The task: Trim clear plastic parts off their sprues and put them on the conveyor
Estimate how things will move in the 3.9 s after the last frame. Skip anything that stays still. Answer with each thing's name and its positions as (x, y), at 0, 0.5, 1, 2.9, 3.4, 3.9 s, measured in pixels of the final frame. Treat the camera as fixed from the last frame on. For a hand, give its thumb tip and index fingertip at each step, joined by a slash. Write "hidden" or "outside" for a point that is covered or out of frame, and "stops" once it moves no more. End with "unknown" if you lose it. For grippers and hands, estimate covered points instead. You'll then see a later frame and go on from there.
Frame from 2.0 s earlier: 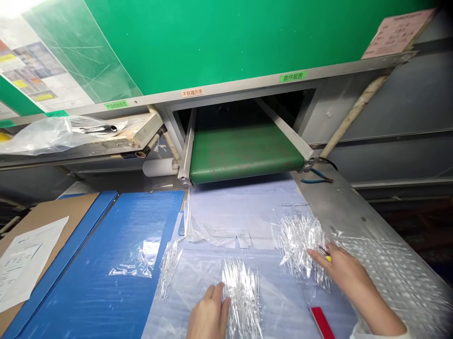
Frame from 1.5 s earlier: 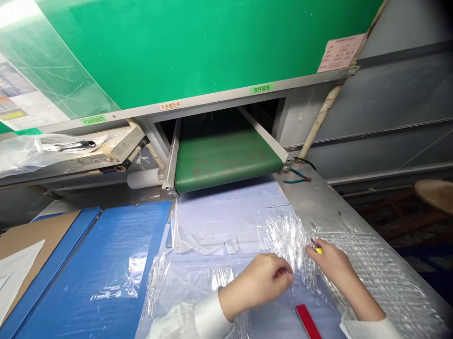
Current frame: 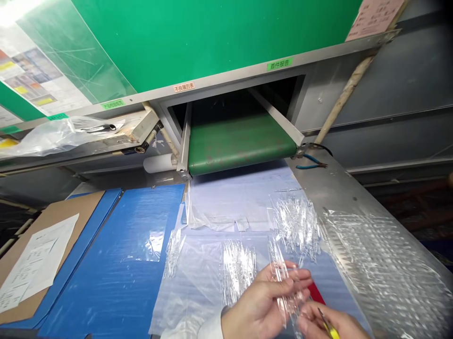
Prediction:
yellow utility knife: hidden hidden (337, 308) (316, 299) (301, 294) (296, 286)
bunch of clear plastic parts: (282, 282) (271, 277) (272, 279) (255, 270) (259, 265) (258, 278)
left hand: (300, 289)/(294, 268) (290, 286)/(286, 261) (292, 285)/(291, 275) (278, 273)/(269, 260) (273, 266)/(272, 264) (262, 254)/(265, 260)

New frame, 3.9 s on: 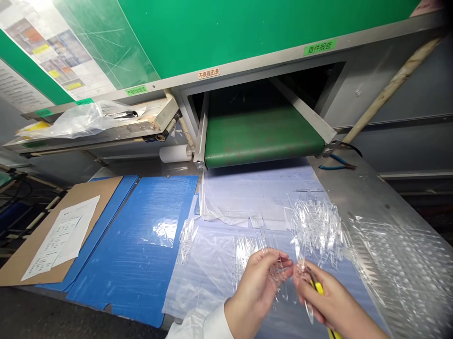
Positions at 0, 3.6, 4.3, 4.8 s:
yellow utility knife: (319, 290) (413, 272) (347, 292) (348, 293)
bunch of clear plastic parts: (278, 276) (280, 285) (287, 273) (284, 270)
small handful of clear plastic parts: hidden (373, 251) (324, 267) (326, 276)
left hand: (284, 253)/(286, 259) (298, 271)/(294, 275) (321, 279)/(303, 275) (313, 272)/(302, 279)
right hand: (289, 274)/(294, 282) (365, 225)/(372, 244) (324, 237)/(314, 252) (306, 252)/(309, 265)

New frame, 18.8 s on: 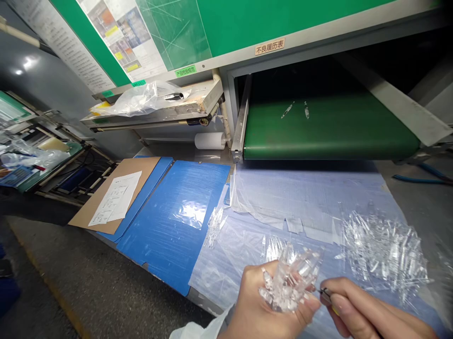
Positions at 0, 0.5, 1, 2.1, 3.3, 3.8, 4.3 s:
yellow utility knife: hidden hidden (324, 277) (348, 291) hidden hidden (351, 280)
bunch of clear plastic parts: (290, 280) (219, 218) (267, 261) (283, 268) (291, 275) (299, 288) (281, 264)
left hand: (323, 302)/(307, 298) (223, 221)/(222, 224) (289, 268)/(280, 269) (314, 277)/(311, 279) (311, 283)/(303, 289) (320, 293)/(306, 297) (318, 286)/(307, 287)

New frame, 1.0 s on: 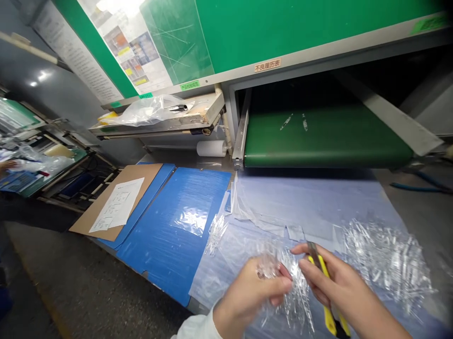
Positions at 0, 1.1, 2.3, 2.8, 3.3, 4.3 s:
yellow utility knife: (326, 285) (349, 299) hidden hidden (352, 288) (257, 236)
bunch of clear plastic parts: (269, 268) (284, 275) (293, 282) (301, 296) (283, 272) (232, 260)
left hand: (290, 276)/(283, 277) (316, 284)/(312, 287) (313, 290)/(305, 297) (322, 301)/(308, 305) (319, 294)/(309, 296) (245, 262)/(247, 258)
right hand: (295, 258)/(295, 260) (313, 249)/(329, 278) unknown

